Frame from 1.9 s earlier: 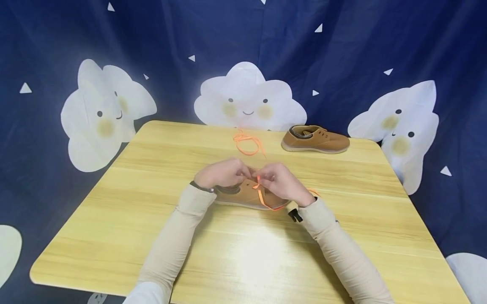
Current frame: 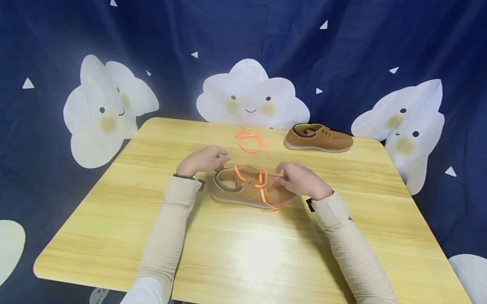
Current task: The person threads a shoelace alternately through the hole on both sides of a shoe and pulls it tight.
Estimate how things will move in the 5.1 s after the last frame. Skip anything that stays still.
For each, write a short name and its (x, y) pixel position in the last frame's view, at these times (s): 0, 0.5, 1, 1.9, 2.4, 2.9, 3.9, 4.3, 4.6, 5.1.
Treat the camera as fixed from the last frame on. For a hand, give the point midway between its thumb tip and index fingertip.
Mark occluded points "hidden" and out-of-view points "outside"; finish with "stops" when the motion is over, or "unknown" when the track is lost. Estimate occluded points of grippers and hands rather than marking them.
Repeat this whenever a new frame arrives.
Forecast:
left hand: (231, 157) (239, 159) (235, 150) (243, 149) (256, 160) (264, 188) (268, 176) (270, 166) stops
right hand: (273, 178) (277, 194) (276, 193) (268, 200) (268, 193) (266, 176) (277, 157) (271, 166) (273, 163) (269, 160)

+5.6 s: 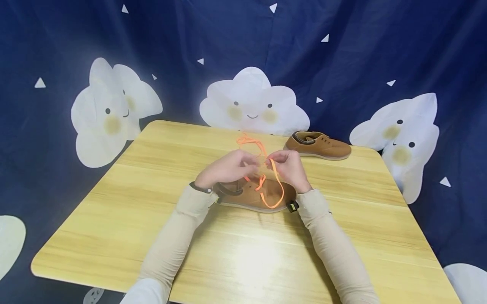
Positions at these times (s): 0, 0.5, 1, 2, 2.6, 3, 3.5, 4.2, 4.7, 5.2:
orange shoelace: (263, 182) (263, 183) (263, 182) (264, 181) (265, 179) (265, 178) (264, 180) (254, 178) (257, 180) (261, 182)
left hand: (258, 168) (249, 179) (255, 183) (256, 179) (263, 190) (260, 198) (249, 197) (244, 218) (241, 158) (243, 188)
right hand: (266, 161) (258, 167) (259, 171) (279, 200) (279, 201) (279, 201) (279, 199) (245, 203) (252, 178) (262, 162)

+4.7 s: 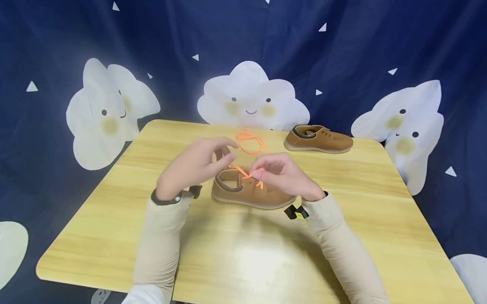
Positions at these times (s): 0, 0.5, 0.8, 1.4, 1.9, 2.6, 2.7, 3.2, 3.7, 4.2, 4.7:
left hand: (238, 156) (242, 186) (243, 187) (243, 185) (243, 186) (244, 186) (244, 186) (240, 185) (249, 186) (244, 190) (232, 207)
right hand: (250, 176) (260, 159) (259, 164) (253, 179) (250, 180) (248, 181) (249, 182) (249, 181) (255, 172) (276, 198) (277, 196)

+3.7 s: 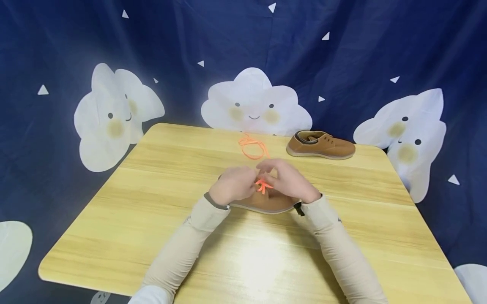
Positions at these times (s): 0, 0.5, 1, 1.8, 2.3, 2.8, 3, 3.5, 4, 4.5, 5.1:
orange shoelace: (263, 185) (264, 184) (260, 183) (257, 184) (252, 187) (252, 187) (252, 187) (252, 187) (255, 185) stops
left hand: (251, 189) (247, 193) (235, 210) (224, 228) (247, 213) (243, 214) (243, 212) (235, 211) (233, 211) (226, 195) (230, 163)
right hand: (258, 176) (278, 202) (279, 201) (273, 189) (253, 190) (254, 186) (260, 182) (259, 183) (269, 193) stops

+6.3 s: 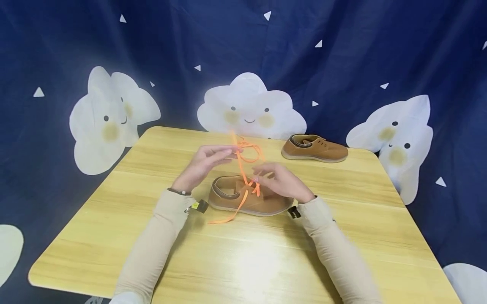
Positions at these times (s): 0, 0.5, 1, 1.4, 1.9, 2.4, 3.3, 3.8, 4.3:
left hand: (234, 151) (246, 163) (246, 177) (245, 175) (245, 175) (242, 178) (246, 176) (244, 172) (245, 166)
right hand: (251, 177) (253, 154) (264, 149) (252, 178) (249, 185) (250, 186) (253, 186) (261, 177) (268, 198)

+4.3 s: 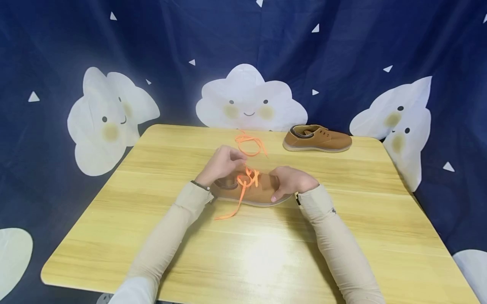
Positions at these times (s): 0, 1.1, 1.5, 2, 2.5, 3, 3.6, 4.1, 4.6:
brown leather shoe: (252, 191) (249, 190) (248, 190) (247, 190) (246, 191) (247, 192) (247, 191) (240, 184) (205, 170)
left hand: (244, 161) (209, 153) (237, 160) (239, 164) (226, 155) (205, 181) (219, 188) (210, 182) (177, 168)

